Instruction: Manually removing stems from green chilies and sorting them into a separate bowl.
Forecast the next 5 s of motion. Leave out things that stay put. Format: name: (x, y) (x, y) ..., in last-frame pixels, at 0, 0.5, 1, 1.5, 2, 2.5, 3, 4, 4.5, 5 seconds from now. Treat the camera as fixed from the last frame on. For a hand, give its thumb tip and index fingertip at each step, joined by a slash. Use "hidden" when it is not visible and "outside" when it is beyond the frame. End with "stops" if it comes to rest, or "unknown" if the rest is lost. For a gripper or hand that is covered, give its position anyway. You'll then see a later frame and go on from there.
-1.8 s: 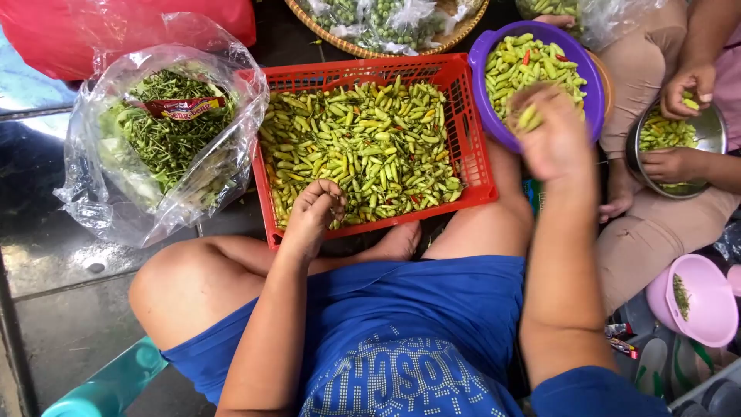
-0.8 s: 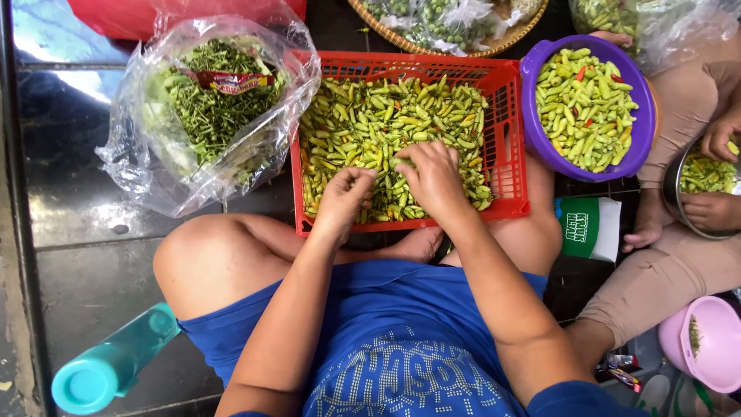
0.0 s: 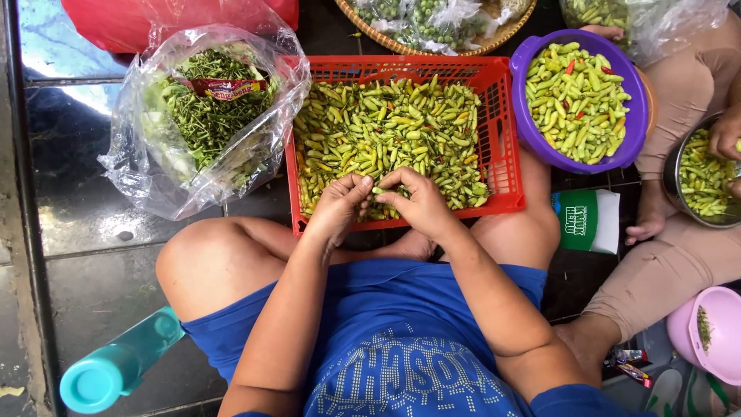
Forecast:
handful of green chilies: (379, 190) (395, 175) (397, 177) (392, 183) (428, 164) (408, 177) (389, 190) (455, 184) (416, 181) (388, 197)
bunch of chili stems: (362, 204) (348, 190) (357, 194) (358, 196) (358, 198) (358, 199) (356, 196) (351, 189) (357, 199) (356, 197)
left hand: (371, 179)/(369, 190) (351, 176)/(354, 173) (358, 176)/(366, 175) (382, 190)/(385, 197) (375, 185)/(379, 189) (361, 186)/(370, 182) (380, 184)/(378, 190) (350, 177)/(355, 174) (362, 179)/(365, 177) (382, 188)/(380, 193)
right hand: (378, 196)/(379, 186) (388, 176)/(389, 176) (395, 177)/(394, 167) (395, 174)/(397, 169) (434, 150)/(428, 149) (398, 193)/(391, 184) (394, 196)/(390, 189) (451, 159)/(443, 160) (407, 184)/(412, 178) (389, 204)/(390, 193)

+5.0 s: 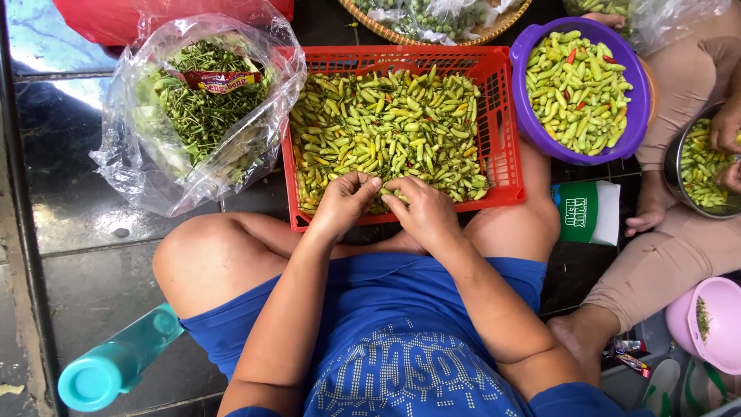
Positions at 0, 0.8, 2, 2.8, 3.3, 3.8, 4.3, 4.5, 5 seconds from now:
handful of green chilies: (387, 191) hidden (405, 193) (407, 192) (408, 192) (412, 196) (407, 181) (401, 180) (435, 179)
bunch of chili stems: (354, 191) (353, 188) (356, 195) (354, 187) hidden hidden hidden hidden (367, 200)
left hand: (380, 181)/(378, 187) (356, 173)/(361, 171) (366, 175)/(366, 178) (357, 173)/(362, 172) (371, 175)/(379, 174) (383, 185)/(388, 187) (381, 184)/(385, 189) (382, 182)/(384, 189) (374, 177)/(379, 186)
right hand: (387, 198)/(388, 186) (412, 163)/(403, 156) (399, 184)/(391, 178) (414, 158)/(423, 155) (392, 171)/(388, 171) (395, 174)/(391, 171) (389, 177)/(388, 167) (390, 181)/(390, 170) (437, 149)/(425, 157)

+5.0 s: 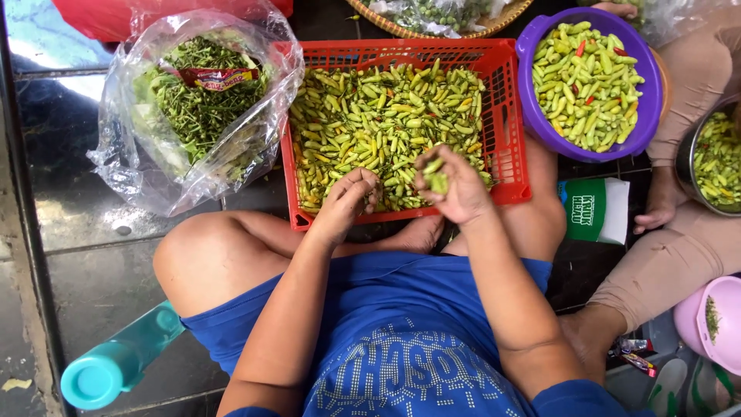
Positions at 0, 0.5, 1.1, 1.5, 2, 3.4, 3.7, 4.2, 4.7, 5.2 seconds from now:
handful of green chilies: (437, 178) (428, 185) (418, 193) (416, 194) hidden hidden hidden hidden hidden hidden
handful of green chilies: hidden hidden hidden hidden hidden (409, 169) (393, 176) (388, 177) (385, 183) (387, 188)
left hand: (374, 177)/(379, 185) (369, 176)/(372, 183) (372, 174)/(380, 178) (382, 180)/(386, 181) (373, 175)/(376, 179) (345, 158)/(352, 161) (382, 176)/(380, 177) (375, 171)/(376, 176) stops
right hand: (439, 147)/(426, 155) (417, 152)/(417, 140) (403, 172)/(399, 171) (402, 172)/(401, 170) (620, 58)/(637, 40) (408, 178)/(403, 160) (397, 187)/(390, 168) (388, 182)/(382, 170) (386, 185)/(385, 177) (391, 178)/(383, 170)

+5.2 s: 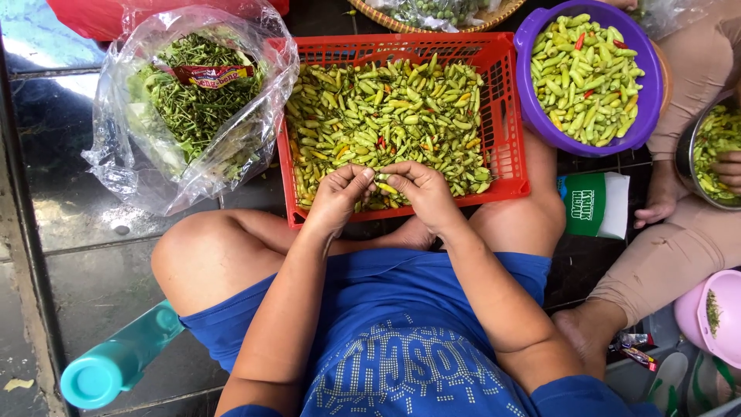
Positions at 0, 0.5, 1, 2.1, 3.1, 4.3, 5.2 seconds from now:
handful of green chilies: (386, 184) (381, 180) (380, 184) hidden (386, 165) hidden (391, 174)
left hand: (371, 170)/(375, 177) (366, 167)/(369, 175) (369, 171)/(370, 178) (329, 165)/(333, 166) (371, 173)/(376, 181) (339, 163)/(345, 169) (375, 168)/(368, 168)
right hand: (389, 174)/(382, 166) (384, 182)/(379, 178) (384, 184)/(376, 176) (355, 144)/(358, 134) (384, 148)/(376, 148) (376, 175)/(374, 169) (385, 174)/(382, 169)

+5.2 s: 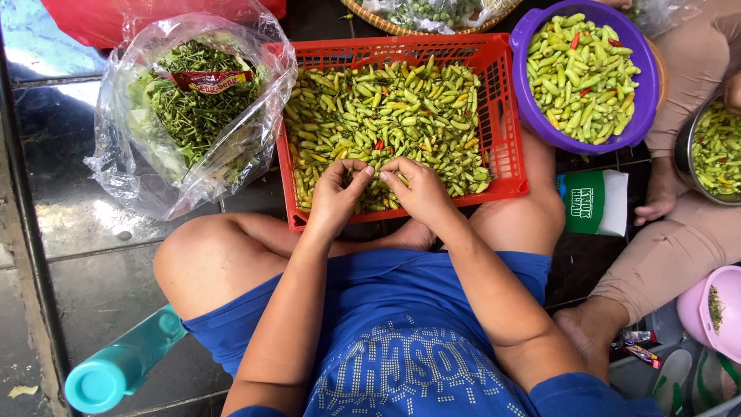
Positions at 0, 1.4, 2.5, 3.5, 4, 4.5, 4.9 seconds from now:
left hand: (373, 169)/(367, 169) (332, 157)/(343, 158) (372, 174)/(370, 162) (359, 168)/(364, 177) (333, 168)/(337, 161) (331, 164)/(337, 161) (339, 164)/(346, 162)
right hand: (383, 174)/(381, 170) (367, 160)/(360, 158) (376, 168)/(375, 171) (372, 179)/(373, 171) (375, 171)/(365, 170) (363, 180)/(362, 176) (367, 175)/(365, 170)

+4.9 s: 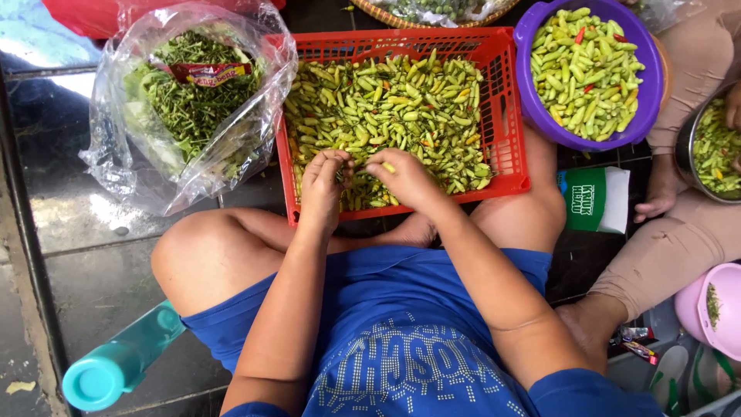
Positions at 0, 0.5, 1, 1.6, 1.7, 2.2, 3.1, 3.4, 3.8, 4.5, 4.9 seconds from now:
handful of green chilies: (388, 167) (381, 164) (374, 162) (374, 161) (374, 160) (375, 159) (379, 163) (395, 169) (404, 161) (405, 166) (406, 169)
bunch of chili stems: (340, 173) (342, 173) (345, 177) (346, 175) (346, 174) hidden hidden (347, 173) (340, 170) (350, 173) (355, 175)
left hand: (340, 158)/(347, 157) (339, 158)/(347, 156) (340, 161)/(351, 158) (343, 158)/(349, 155) (343, 158)/(349, 155) (353, 161)/(360, 161) (365, 162)/(372, 170) (342, 152)/(350, 155) (333, 149)/(342, 146) (334, 152)/(342, 149) (360, 150)/(368, 150)
right hand: (369, 169)/(366, 165) (370, 179)/(366, 168) (368, 169)/(361, 166) (368, 177)/(365, 179) (363, 180)/(364, 183) (373, 145)/(365, 148) (378, 149)/(371, 148) (391, 142)/(383, 147) (400, 141)/(392, 140) (363, 146)/(365, 142) (394, 147)/(388, 149)

